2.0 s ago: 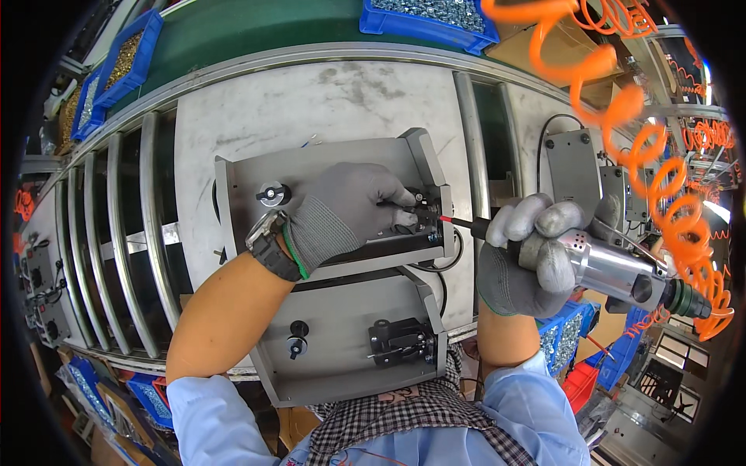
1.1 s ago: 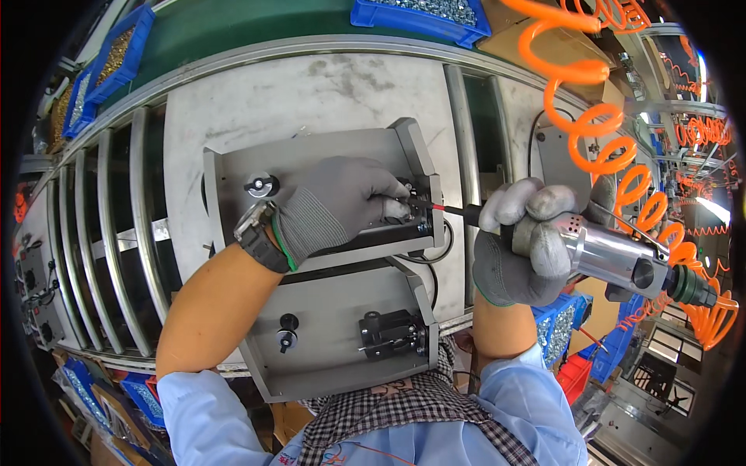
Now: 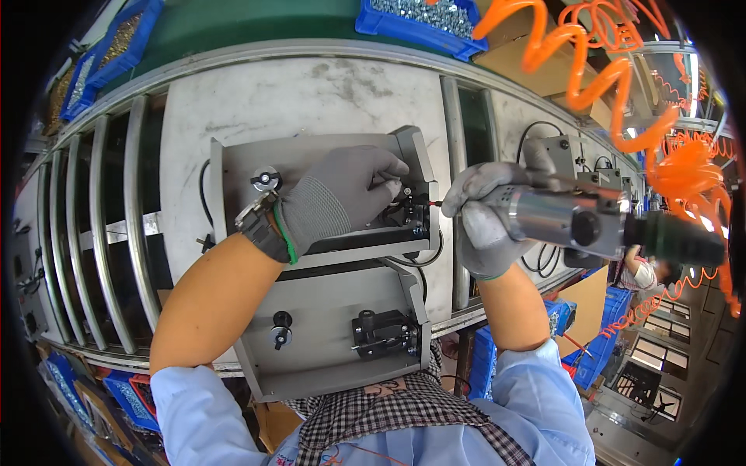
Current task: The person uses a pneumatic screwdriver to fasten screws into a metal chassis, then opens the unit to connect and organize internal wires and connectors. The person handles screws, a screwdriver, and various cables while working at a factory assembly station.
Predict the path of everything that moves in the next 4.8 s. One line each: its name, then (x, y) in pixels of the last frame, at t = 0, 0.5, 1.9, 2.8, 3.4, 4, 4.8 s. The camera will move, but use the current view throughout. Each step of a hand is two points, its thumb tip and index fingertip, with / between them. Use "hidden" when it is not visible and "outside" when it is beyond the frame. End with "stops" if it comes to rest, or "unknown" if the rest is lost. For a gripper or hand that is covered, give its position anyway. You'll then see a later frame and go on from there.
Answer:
silver pneumatic screwdriver: (565, 221) (502, 117) (575, 222) (575, 243) (571, 241) (567, 213) (187, 445)
gray metal chassis with circuit board: (323, 198) (333, 303) (324, 199) (325, 200) (324, 200) (328, 203) (298, 250)
left hand: (386, 183)/(394, 171) (311, 305)/(235, 206) (350, 231)/(385, 176) (354, 231)/(385, 178) (356, 228)/(387, 178) (351, 234)/(385, 180) (195, 440)/(162, 421)
right hand: (464, 206)/(526, 138) (356, 205)/(380, 154) (530, 227)/(544, 187) (526, 247)/(538, 202) (518, 245)/(535, 199) (490, 217)/(500, 179) (319, 413)/(270, 409)

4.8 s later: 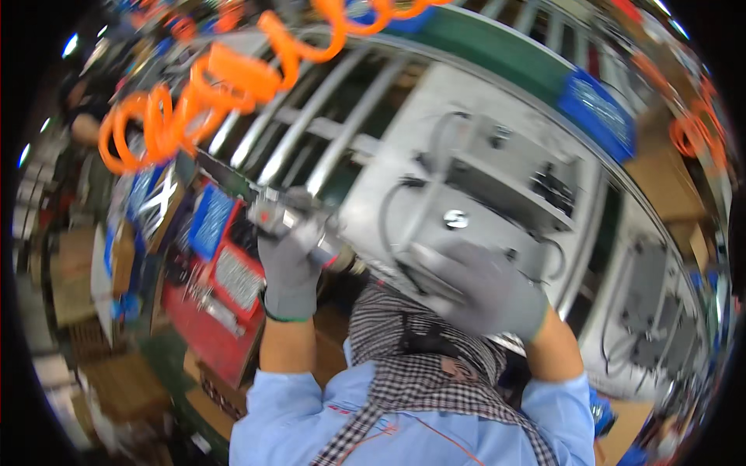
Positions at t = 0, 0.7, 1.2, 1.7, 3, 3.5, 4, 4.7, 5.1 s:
gray metal chassis with circuit board: (513, 172) (513, 172) (537, 190) (542, 153) (542, 158) (535, 167) (534, 165) (522, 173) (521, 167)
red wires with white connectors: hidden hidden hidden (583, 156) (583, 156) (575, 154) (580, 167) (570, 160) (585, 174)
pale purple ribbon cable: hidden hidden hidden (571, 154) (571, 154) (558, 170) (574, 191) (555, 186) (544, 180)
left hand: (318, 227)/(306, 195) (309, 284)/(312, 276) (457, 195)/(450, 162) (449, 184)/(435, 151) (552, 130)/(540, 121) (547, 156)/(550, 134) (511, 192)/(524, 175) (544, 172)/(546, 162) (544, 162)/(547, 151)
right hand: (441, 293)/(426, 244) (489, 322)/(499, 303) (539, 192)/(542, 168) (526, 199)/(531, 189) (588, 203)/(589, 192) (553, 181)/(558, 173) (567, 179)/(564, 180) (541, 184)/(545, 179) (550, 172)/(560, 170)

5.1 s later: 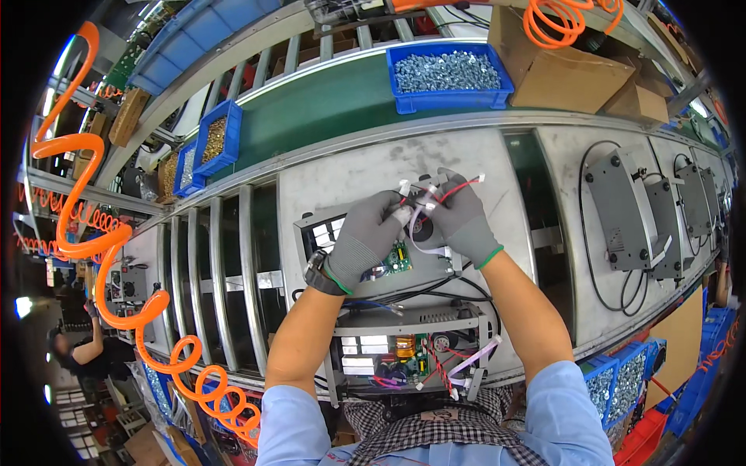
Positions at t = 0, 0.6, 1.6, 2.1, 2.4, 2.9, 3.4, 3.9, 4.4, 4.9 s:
gray metal chassis with circuit board: (379, 242) (373, 243) (373, 257) (368, 255) (370, 253) (368, 252) (372, 242) (369, 251) (374, 250) (374, 247)
red wires with white connectors: (449, 193) (431, 240) (426, 201) (421, 200) (426, 198) (426, 189) (410, 205) (435, 187) (437, 183) (440, 180)
pale purple ribbon cable: (414, 230) (393, 227) (437, 263) (437, 263) (437, 263) (411, 249) (373, 230) (408, 253) stops
left hand: (401, 211)/(400, 189) (383, 209)/(381, 208) (424, 263)/(417, 257) (420, 256)/(415, 251) (419, 256)/(417, 250) (417, 246)/(412, 235) (377, 180)/(384, 172) (400, 227)/(402, 219) (422, 246)/(424, 238) (422, 248)/(427, 237)
right hand: (422, 203)/(437, 182) (416, 239)/(422, 222) (422, 184)/(434, 181) (419, 183)/(431, 184) (418, 185)/(434, 190) (402, 198)/(428, 190) (417, 222)/(423, 206) (429, 197)/(434, 194) (439, 190)/(444, 186) (439, 192)/(442, 188)

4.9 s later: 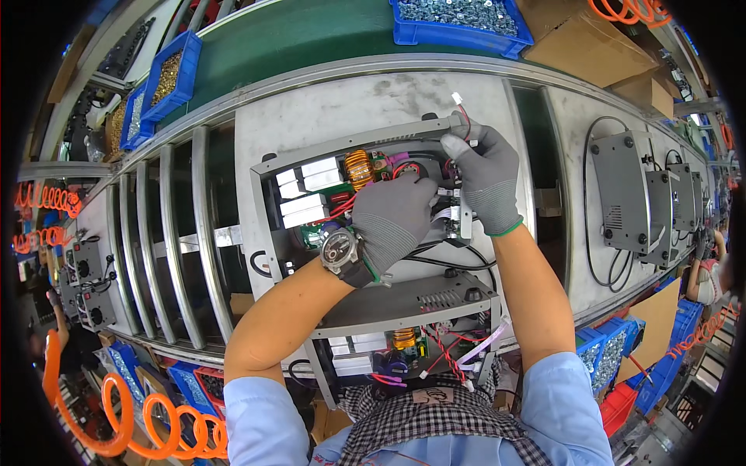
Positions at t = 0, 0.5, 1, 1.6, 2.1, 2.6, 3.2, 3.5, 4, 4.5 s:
red wires with white connectors: (466, 126) (464, 127) (457, 130) (415, 184) (423, 183) (441, 172) (458, 168) (451, 170) (445, 169) (436, 164)
left hand: (420, 203)/(425, 190) (421, 196)/(424, 187) (430, 203)/(432, 190) (372, 182)/(391, 167) (402, 161)/(421, 133) (427, 184)/(430, 176) (436, 195)/(437, 181) (432, 193)/(436, 179) (439, 192)/(442, 179) (437, 189)/(439, 174)
right hand: (448, 138)/(450, 135) (447, 137)/(448, 133) (445, 138)/(448, 136) (463, 170)/(450, 160) (438, 168)/(433, 144) (444, 177)/(444, 165) (486, 152)/(473, 145) (476, 151)/(463, 145) (469, 156)/(454, 150) (453, 160)/(444, 156)

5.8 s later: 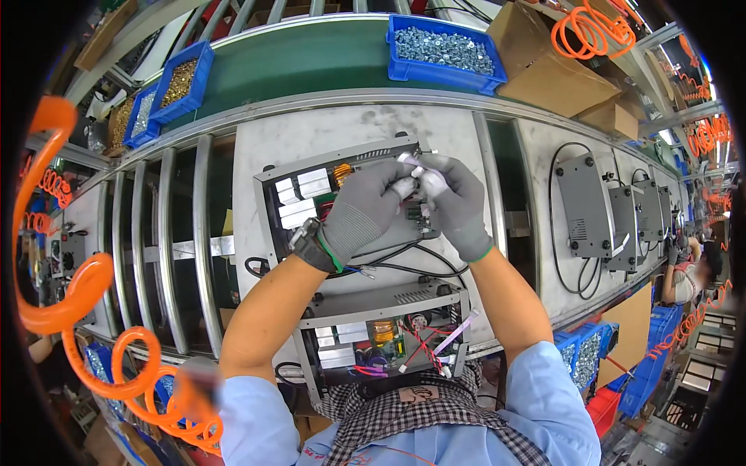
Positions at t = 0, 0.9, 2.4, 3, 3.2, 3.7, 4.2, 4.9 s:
gray metal chassis with circuit board: (347, 207) (347, 207) (344, 201) (345, 203) (347, 193) (343, 204) (339, 212) (372, 234)
red wires with white connectors: (416, 186) hidden (394, 198) (408, 196) stops
pale purple ribbon cable: (410, 162) (431, 162) (417, 168) (434, 187) (429, 175) (406, 149) hidden hidden
left hand: (407, 183)/(410, 172) (396, 203)/(400, 192) (399, 238)/(403, 229) (394, 168)/(394, 150) (396, 173)/(396, 145) (382, 144)/(385, 129) (344, 111)/(349, 90) (342, 114)/(360, 86)
right hand: (425, 180)/(419, 158) (421, 192)/(410, 170) (420, 172)/(405, 178) (447, 170)/(430, 164) (437, 161)/(423, 161) (408, 148)/(405, 156) (375, 209)/(383, 202) (407, 188)/(415, 186)

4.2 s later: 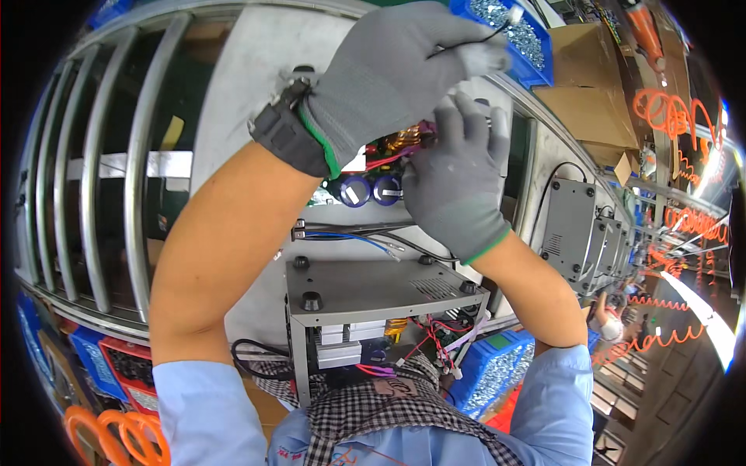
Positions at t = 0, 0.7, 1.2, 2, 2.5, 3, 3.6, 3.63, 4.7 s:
gray metal chassis with circuit board: (379, 163) (389, 195) (391, 198) (391, 157) (411, 161) (411, 161) (388, 153) (382, 153) (389, 139)
left hand: (481, 51)/(488, 30) (537, 74)/(540, 50) (545, 83)/(556, 71) (461, 209)/(470, 192) (450, 233)/(463, 215) (463, 224)/(478, 206) (432, 205)/(436, 186) stops
right hand: (412, 171)/(422, 164) (445, 156)/(447, 155) (441, 159)/(448, 135) (490, 159)/(489, 141) (468, 229)/(457, 228) (484, 207)/(474, 228) (475, 137)/(484, 106) (467, 135)/(475, 101) (463, 139)/(473, 119)

